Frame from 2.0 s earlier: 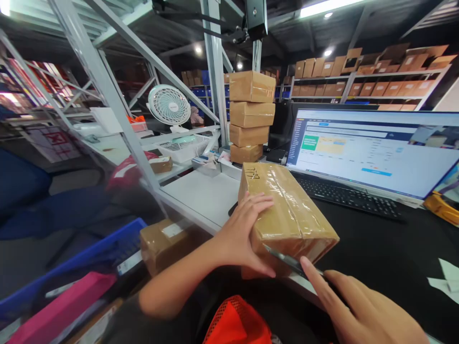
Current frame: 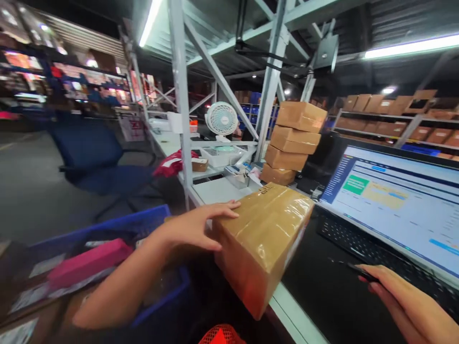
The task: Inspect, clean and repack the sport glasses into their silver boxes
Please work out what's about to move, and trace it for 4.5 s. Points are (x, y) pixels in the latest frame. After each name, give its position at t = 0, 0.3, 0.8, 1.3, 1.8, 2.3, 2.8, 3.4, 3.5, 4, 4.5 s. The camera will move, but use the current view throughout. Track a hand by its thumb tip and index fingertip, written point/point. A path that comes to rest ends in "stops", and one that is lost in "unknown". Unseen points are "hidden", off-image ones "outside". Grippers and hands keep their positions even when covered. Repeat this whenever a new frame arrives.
taped cardboard shipping box: (264, 239) (263, 243) (260, 242) (263, 238) (264, 236) (260, 229) (249, 222) (267, 218) (256, 222) stops
black utility knife: (326, 252) (308, 228) (260, 215) (270, 200) (286, 200) (300, 200) (314, 200) (320, 222) (315, 220) (317, 240) (326, 217)
left hand: (224, 243)/(241, 218) (237, 240)/(247, 220) (240, 237)/(242, 218) (232, 226)/(244, 217) (223, 222)/(238, 207) (231, 199)/(221, 216) (226, 180)/(222, 182) (236, 197)/(229, 195) (247, 197)/(236, 194) (247, 184)/(242, 188) (244, 189)/(239, 189)

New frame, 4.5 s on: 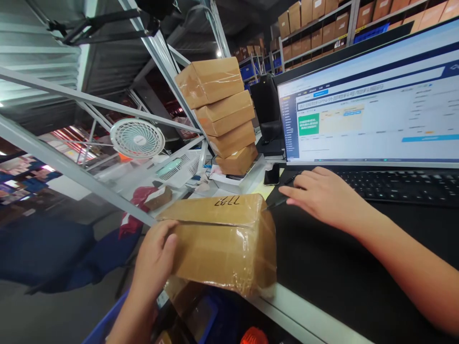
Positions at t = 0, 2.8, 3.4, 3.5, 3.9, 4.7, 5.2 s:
taped cardboard shipping box: (217, 244) (202, 260) (200, 268) (200, 266) (211, 256) (197, 269) (216, 256)
black utility knife: (280, 201) (432, 179) hidden hidden hidden hidden hidden
left hand: (171, 232)/(178, 224) (204, 284)/(205, 263) (191, 298)/(203, 269) (192, 296)/(204, 269) (194, 290)/(204, 267) (177, 296)/(181, 254) (173, 257)/(163, 234)
right hand: (286, 201)/(282, 193) (404, 180)/(408, 186) (234, 200)/(241, 199) (233, 189)/(243, 195) (240, 176)/(247, 176) (217, 205)/(216, 201) (292, 263)/(296, 246)

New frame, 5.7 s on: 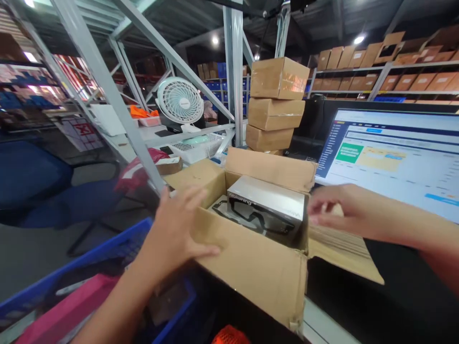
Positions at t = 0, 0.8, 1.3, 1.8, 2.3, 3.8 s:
taped cardboard shipping box: (255, 234) (252, 241) (251, 227) (249, 229) (256, 246) (182, 198)
silver box sleeve with glasses print: (265, 208) (297, 184) hidden hidden hidden outside
silver box with glasses print: (224, 208) (224, 208) (224, 208) (224, 208) (239, 213) (336, 137)
left hand: (219, 241)/(203, 193) (236, 258)/(234, 246) (235, 248)/(232, 244) (262, 270)/(256, 258) (260, 257)/(252, 255) (288, 238)/(296, 231)
right hand: (306, 226)/(307, 222) (318, 192)/(320, 153) unknown

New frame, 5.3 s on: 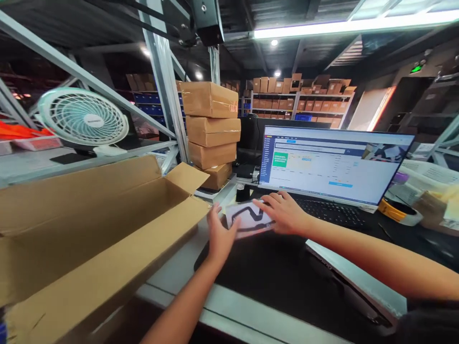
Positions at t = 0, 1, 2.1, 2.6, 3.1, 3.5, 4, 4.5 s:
silver box sleeve with glasses print: (351, 291) (347, 256) (344, 245) (389, 226) (424, 238) (389, 250) (364, 234) (405, 240)
silver box with glasses print: (249, 219) (250, 201) stops
left hand: (237, 217)/(220, 201) (246, 230)/(240, 215) (295, 273)/(278, 220) (331, 241)/(309, 194) (366, 287)/(326, 211) (312, 261)/(333, 227) (327, 254)/(369, 247) (334, 257)/(370, 197)
right hand: (271, 225)/(252, 203) (354, 285)/(341, 233) (359, 251)/(337, 234) (365, 245)/(330, 242) (366, 249)/(337, 246) (376, 242)/(343, 234) (350, 297)/(331, 236) (370, 281)/(340, 249)

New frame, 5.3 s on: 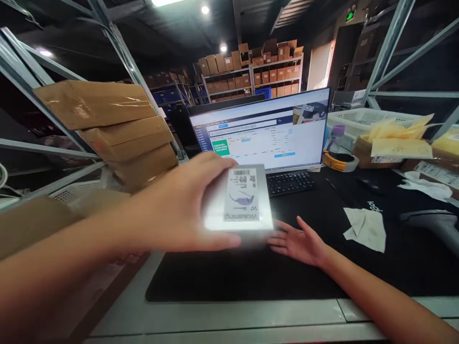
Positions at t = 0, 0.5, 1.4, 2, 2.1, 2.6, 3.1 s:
silver box sleeve with glasses print: (240, 203) (258, 205) (233, 236) (194, 253) (188, 258) (192, 240) (184, 243)
left hand: (241, 240)/(239, 167) (238, 215)/(230, 166) (210, 266)/(203, 232) (168, 273)/(157, 243) (160, 277)/(143, 240) (192, 238)/(171, 214) (179, 249)/(163, 232)
right hand: (295, 215)/(272, 221) (303, 216)/(282, 224) (311, 207)/(308, 207) (308, 206)/(304, 208) unknown

